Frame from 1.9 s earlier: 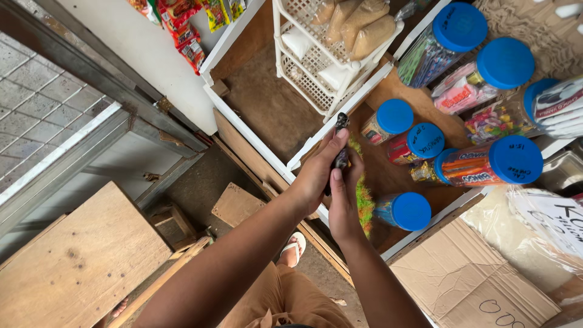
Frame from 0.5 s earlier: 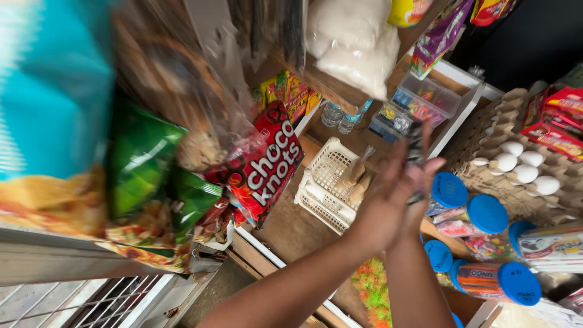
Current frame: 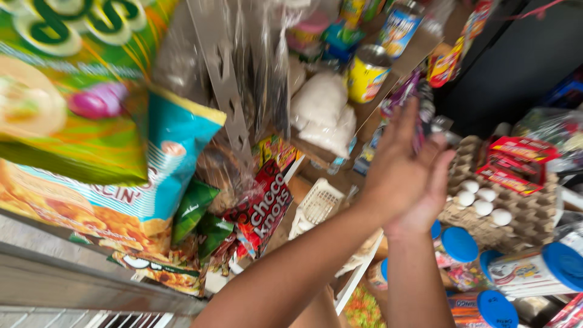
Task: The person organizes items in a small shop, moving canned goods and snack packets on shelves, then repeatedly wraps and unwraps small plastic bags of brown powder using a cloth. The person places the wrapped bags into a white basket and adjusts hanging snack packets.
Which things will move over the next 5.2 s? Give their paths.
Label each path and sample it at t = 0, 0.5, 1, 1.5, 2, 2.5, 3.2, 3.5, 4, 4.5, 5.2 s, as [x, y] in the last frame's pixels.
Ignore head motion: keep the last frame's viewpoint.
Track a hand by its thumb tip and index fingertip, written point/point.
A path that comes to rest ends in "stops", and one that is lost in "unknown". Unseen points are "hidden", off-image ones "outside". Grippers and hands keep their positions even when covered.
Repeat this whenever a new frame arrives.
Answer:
dark plaid cloth: [422, 118] [424, 54] [374, 94] [371, 92] [375, 82] hidden hidden hidden hidden hidden outside
yellow-label can: [368, 74] [368, 74] [351, 109] [356, 103] [353, 98] [367, 86] [421, 72] [421, 70] [408, 62] [407, 46] [383, 10]
blue Cow Bell milk can: [399, 29] [399, 29] [399, 29] [399, 29] [399, 29] [399, 29] [385, 35] [388, 25] [355, 21] [344, 18] [344, 18]
left hand: [442, 136]/[409, 96] [426, 58]/[423, 35] [368, 95]/[374, 87] [366, 69]/[360, 59] [373, 79]/[370, 66] [380, 27]/[375, 26] [392, 38]/[390, 19] [394, 27]/[382, 16] [358, 14]/[346, 5] [351, 11]/outside outside
right hand: [454, 157]/[420, 124] [444, 84]/[407, 69] [347, 107]/[365, 86] [342, 97]/[365, 78] [342, 100]/[363, 83] [349, 96]/[372, 86] [402, 83]/[424, 75] [403, 79]/[422, 73] [391, 70]/[408, 68] [389, 56]/[409, 48] [368, 19]/[386, 9]

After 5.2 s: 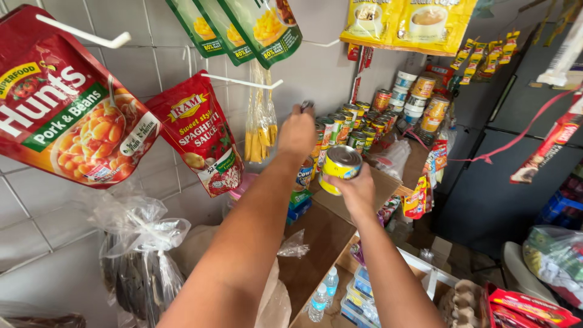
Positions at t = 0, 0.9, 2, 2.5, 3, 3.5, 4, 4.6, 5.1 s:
dark plaid cloth: [307, 108] [321, 87] [321, 84] [319, 85] [323, 87] [320, 82] [323, 87] [324, 82] [383, 157]
yellow-label can: [340, 169] [316, 143] [317, 142] [318, 142] [318, 143] [318, 144] [322, 142] [324, 151] [315, 155]
left hand: [305, 127]/[308, 115] [312, 111]/[322, 88] [313, 112]/[323, 86] [312, 112]/[322, 87] [315, 115]/[325, 88] [309, 116]/[321, 84] [313, 119]/[326, 89] [317, 124]/[325, 85] [381, 188]/[389, 158]
right hand: [326, 176]/[347, 163] [299, 149]/[319, 139] [299, 157]/[315, 139] [304, 157]/[320, 138] [302, 156]/[323, 135] [302, 159]/[319, 142] [300, 158]/[322, 142] [309, 162]/[336, 139] [417, 180]/[403, 163]

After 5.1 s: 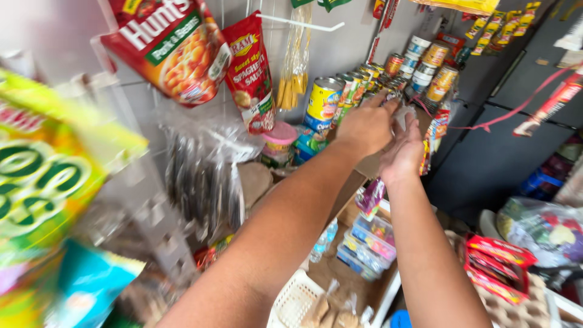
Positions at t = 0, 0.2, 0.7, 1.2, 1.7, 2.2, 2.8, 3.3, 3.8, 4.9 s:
dark plaid cloth: [392, 98] [393, 126] [399, 214] [351, 294] outside outside outside outside outside outside
left hand: [388, 125]/[397, 100] [428, 150]/[431, 138] [440, 246]/[417, 198] [349, 273]/[355, 273] [293, 327]/[306, 327] outside outside outside outside outside
right hand: [418, 121]/[407, 110] [431, 137]/[410, 127] [437, 229]/[401, 196] [396, 320]/[362, 284] outside outside outside outside outside outside

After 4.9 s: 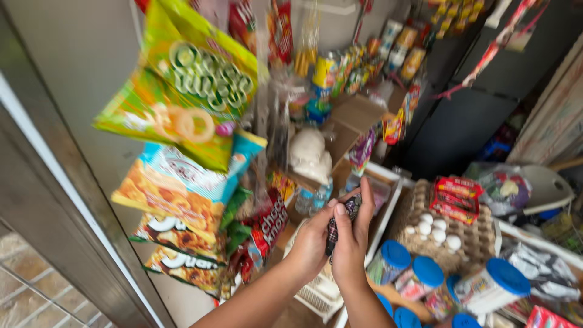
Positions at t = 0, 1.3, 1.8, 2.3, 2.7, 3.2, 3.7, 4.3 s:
dark plaid cloth: [340, 221] [340, 113] [374, 148] [442, 205] [481, 220] [464, 225] [489, 243] [547, 314]
clip strip of Choco Knots and other snacks: [267, 223] [269, 225] [309, 269] [361, 299] [384, 291] [373, 298] [399, 274] outside
left hand: [332, 203]/[354, 196] [274, 6]/[277, 24] [372, 35]/[369, 52] [391, 186]/[396, 184] [405, 259]/[406, 257] [390, 265]/[390, 263] [403, 237]/[406, 234] [459, 268]/[455, 266]
right hand: [341, 206]/[364, 179] [322, 66]/[325, 48] [348, 113]/[346, 104] [426, 166]/[426, 168] [483, 180]/[486, 178] [464, 182]/[470, 181] [483, 205]/[482, 197] [529, 275]/[522, 256]

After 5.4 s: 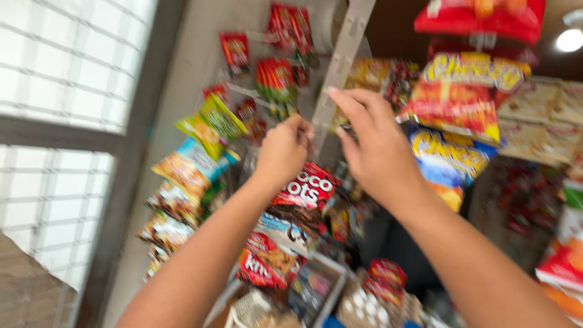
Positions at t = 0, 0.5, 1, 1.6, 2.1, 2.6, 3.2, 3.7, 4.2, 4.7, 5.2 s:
dark plaid cloth: [346, 132] hidden hidden hidden hidden hidden hidden hidden hidden [262, 153] [251, 140]
clip strip of Choco Knots and other snacks: [301, 193] [276, 96] [250, 26] [246, 4] [244, 5] [240, 9] [234, 24] [233, 72] stops
clip strip of Onion Rings and other snacks: [191, 173] [191, 173] [191, 173] [191, 173] [191, 173] [191, 173] [191, 173] [191, 173] [191, 173] [202, 131] [207, 130]
left hand: [308, 133]/[307, 132] [283, 38]/[286, 5] outside outside outside outside [212, 4]/outside [256, 122]/[265, 101] [235, 158]/[238, 134] [209, 156]/[210, 130] [212, 157]/[214, 132]
right hand: [340, 134]/[334, 90] [338, 23]/outside outside outside outside outside [286, 38]/[271, 10] [276, 86]/[266, 66] [263, 141]/[260, 134] [255, 133]/[253, 129] [241, 116]/[240, 115]

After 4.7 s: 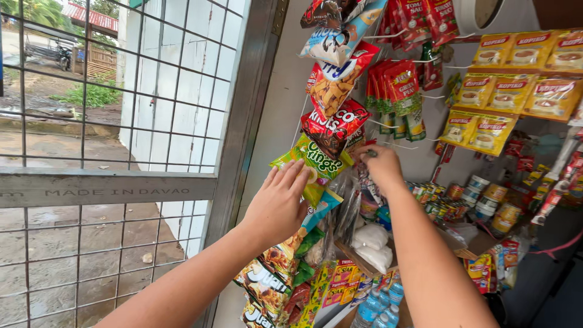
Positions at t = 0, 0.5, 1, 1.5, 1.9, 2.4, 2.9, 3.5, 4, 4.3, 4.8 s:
dark plaid cloth: [368, 182] [354, 161] [366, 162] [380, 164] [398, 172] [447, 236] [495, 306] [494, 306] [492, 247] [510, 203] outside
clip strip of Onion Rings and other snacks: [296, 228] [300, 220] [313, 220] [345, 232] [372, 275] outside hidden outside hidden hidden hidden
left hand: [305, 202]/[306, 169] [308, 204]/[312, 171] [314, 210]/[317, 176] [328, 227]/[336, 196] [347, 234]/[356, 200] [393, 292]/[366, 227] outside/[418, 290] outside outside [406, 325]/[394, 322] [399, 205]/[381, 200]
right hand: [361, 155]/[358, 150] [342, 132]/[341, 130] [354, 109]/[346, 107] [371, 132]/[369, 132] [389, 133]/[385, 135] [421, 192]/[433, 192] [474, 241]/[467, 247] [491, 238]/[520, 265] [526, 174]/[558, 206] outside outside

